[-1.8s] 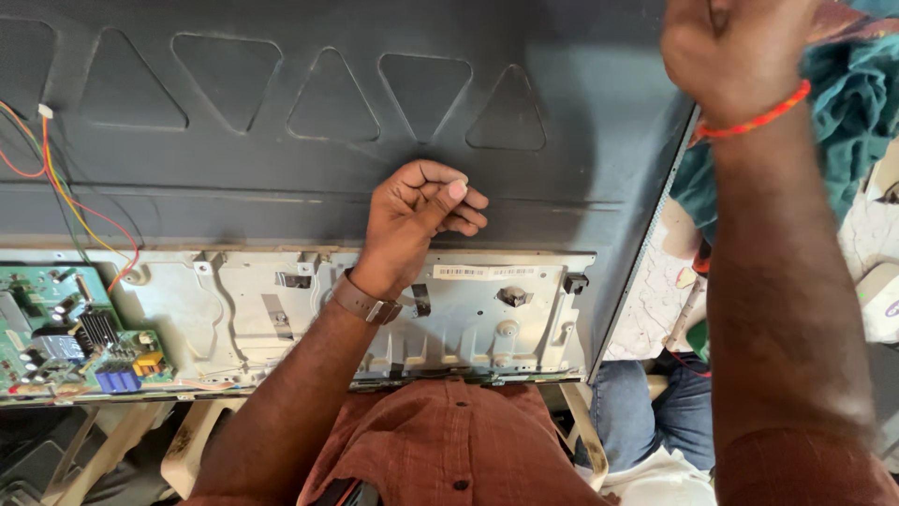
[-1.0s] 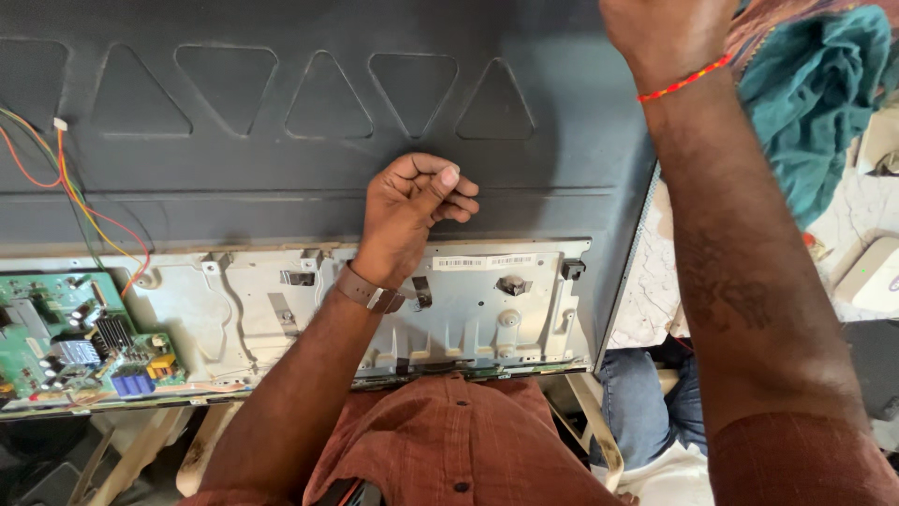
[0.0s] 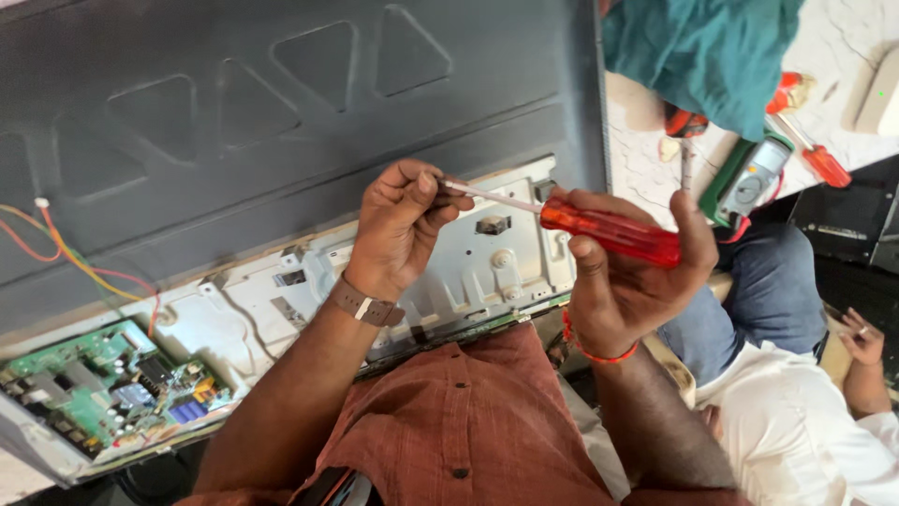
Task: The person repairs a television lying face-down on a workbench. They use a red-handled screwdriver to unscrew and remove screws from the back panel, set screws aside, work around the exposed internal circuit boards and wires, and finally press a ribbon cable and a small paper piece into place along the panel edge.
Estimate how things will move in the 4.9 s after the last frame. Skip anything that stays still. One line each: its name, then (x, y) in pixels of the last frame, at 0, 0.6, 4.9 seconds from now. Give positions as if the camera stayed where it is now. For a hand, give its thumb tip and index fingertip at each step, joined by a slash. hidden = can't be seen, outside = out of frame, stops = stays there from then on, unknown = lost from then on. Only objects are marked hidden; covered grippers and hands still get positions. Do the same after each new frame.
red-handled screwdriver: (590, 226) (678, 201) hidden
left hand: (425, 176)/(437, 178) (521, 160)/(535, 162) (493, 178)/(499, 177)
right hand: (579, 239)/(680, 204) (680, 208)/(763, 179) unknown

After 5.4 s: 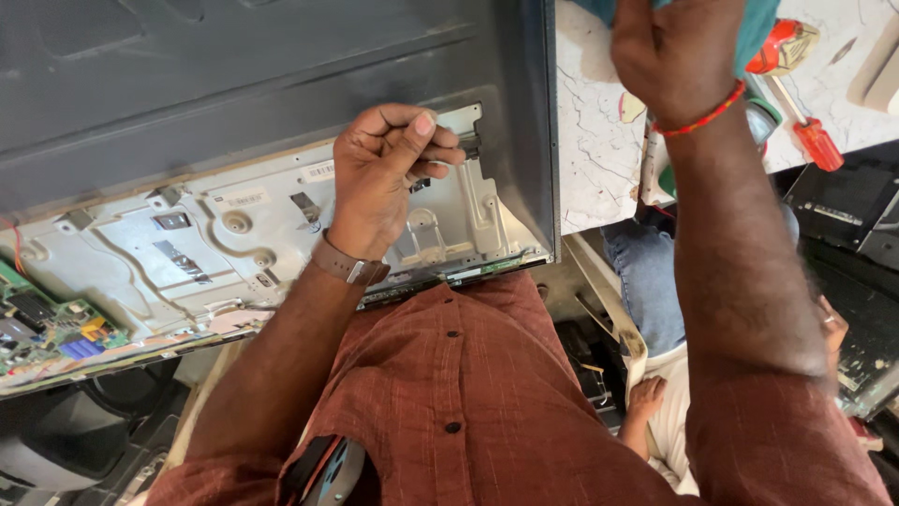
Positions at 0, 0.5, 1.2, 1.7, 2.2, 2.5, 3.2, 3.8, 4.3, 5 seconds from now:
red-handled screwdriver: hidden hidden (667, 214) (663, 249) (658, 257) (662, 258) (636, 277) (609, 239) (604, 222) (597, 213)
left hand: (420, 119)/(431, 118) (425, 108)/(438, 106) (491, 147)/(505, 146) (514, 166)/(531, 169) (523, 174)/(539, 178) (521, 174)/(538, 175) (535, 177)/(554, 185) (557, 191)/(569, 196) (557, 192)/(568, 197) (559, 201)/(583, 177)

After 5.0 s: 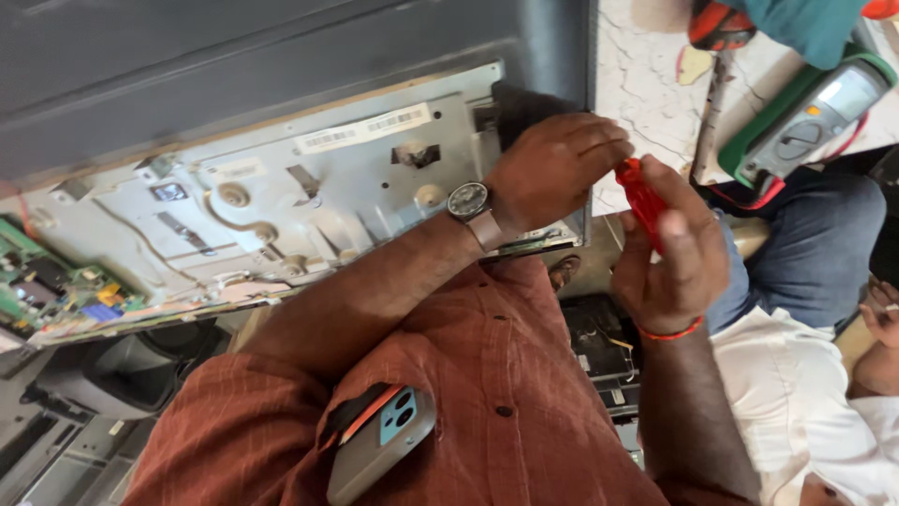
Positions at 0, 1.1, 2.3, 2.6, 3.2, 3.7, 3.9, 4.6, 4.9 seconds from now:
red-handled screwdriver: (641, 194) (623, 168) (623, 161) (648, 149) (744, 256) (535, 261) (533, 253) (560, 246) (563, 267)
left hand: (596, 172)/(629, 144) (594, 161)/(630, 130) (347, 275)/(338, 258) (287, 323)/(281, 308) (217, 313)/(215, 296) (139, 321)/(137, 287) (137, 325)/(136, 291) (136, 336)/(136, 299) (149, 337)/(149, 314)
right hand: (618, 207)/(667, 200) (627, 187)/(661, 169) (621, 168)/(648, 169) (632, 141)/(658, 124) (716, 237)/(720, 237) (530, 225)/(528, 224) (528, 210)/(529, 208) (543, 204)/(531, 207) (545, 228)/(538, 227)

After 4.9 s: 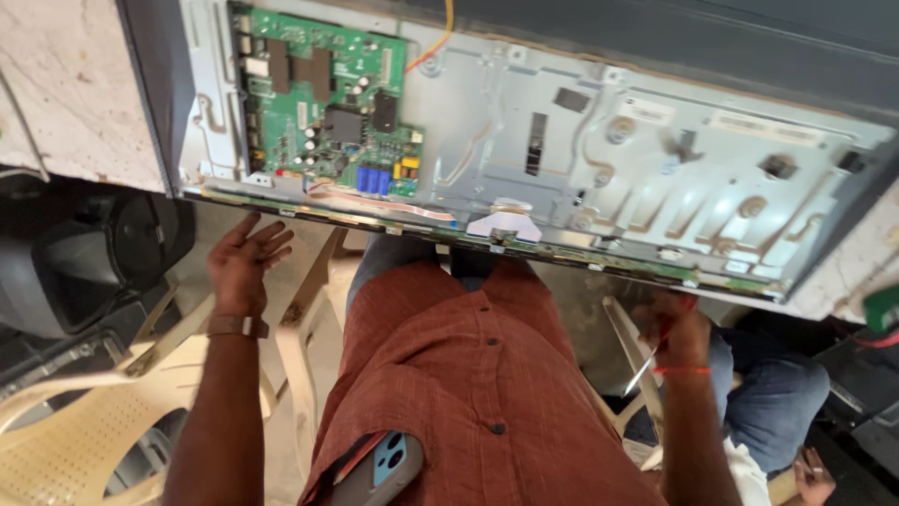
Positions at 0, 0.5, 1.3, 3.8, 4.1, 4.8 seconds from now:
red-handled screwdriver: (666, 335) hidden hidden hidden hidden (637, 184)
white Y-shaped ribbon cable: (504, 224) (504, 224) (504, 224) (504, 224) (504, 224) (526, 224)
left hand: (261, 235)/(260, 214) (319, 309)/(302, 304) (300, 270)/(287, 267) (381, 240)/(367, 244) (432, 255)/(421, 250) (496, 224)/(498, 213)
right hand: (663, 299)/(652, 296) (500, 317)/(497, 325) (532, 317)/(534, 326) unknown

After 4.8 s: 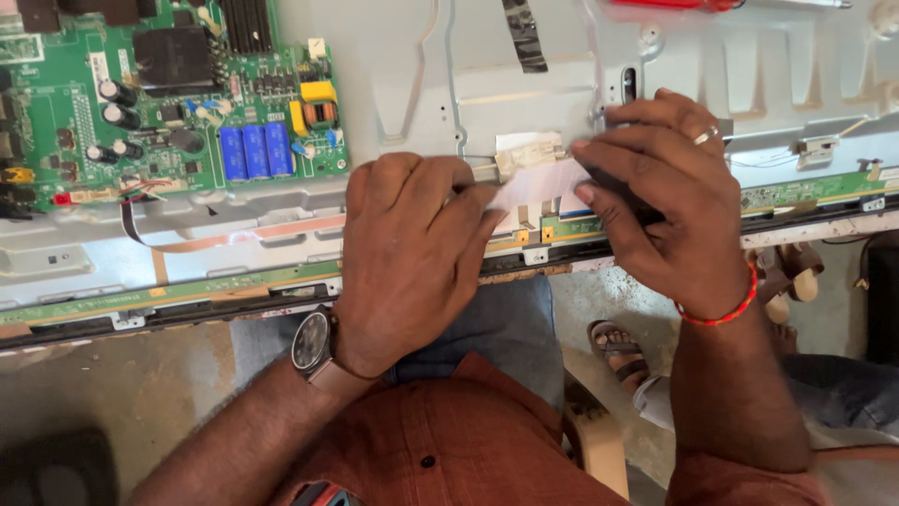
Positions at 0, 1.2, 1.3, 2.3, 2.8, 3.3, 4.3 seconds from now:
white Y-shaped ribbon cable: (545, 184) (554, 187) (555, 188) (556, 187) (540, 180) (529, 189) (500, 194)
left hand: (496, 221)/(491, 195) (485, 247)/(523, 194) (488, 251)/(524, 202) (490, 253)/(526, 201) (487, 236)/(506, 181) (495, 229)/(500, 188) (445, 196)/(456, 142)
right hand: (581, 185)/(579, 148) (580, 163)/(562, 134) (581, 171)/(555, 137) (553, 147)/(527, 131) (545, 132)/(541, 122) (553, 177)/(541, 170) (551, 227)/(521, 198)

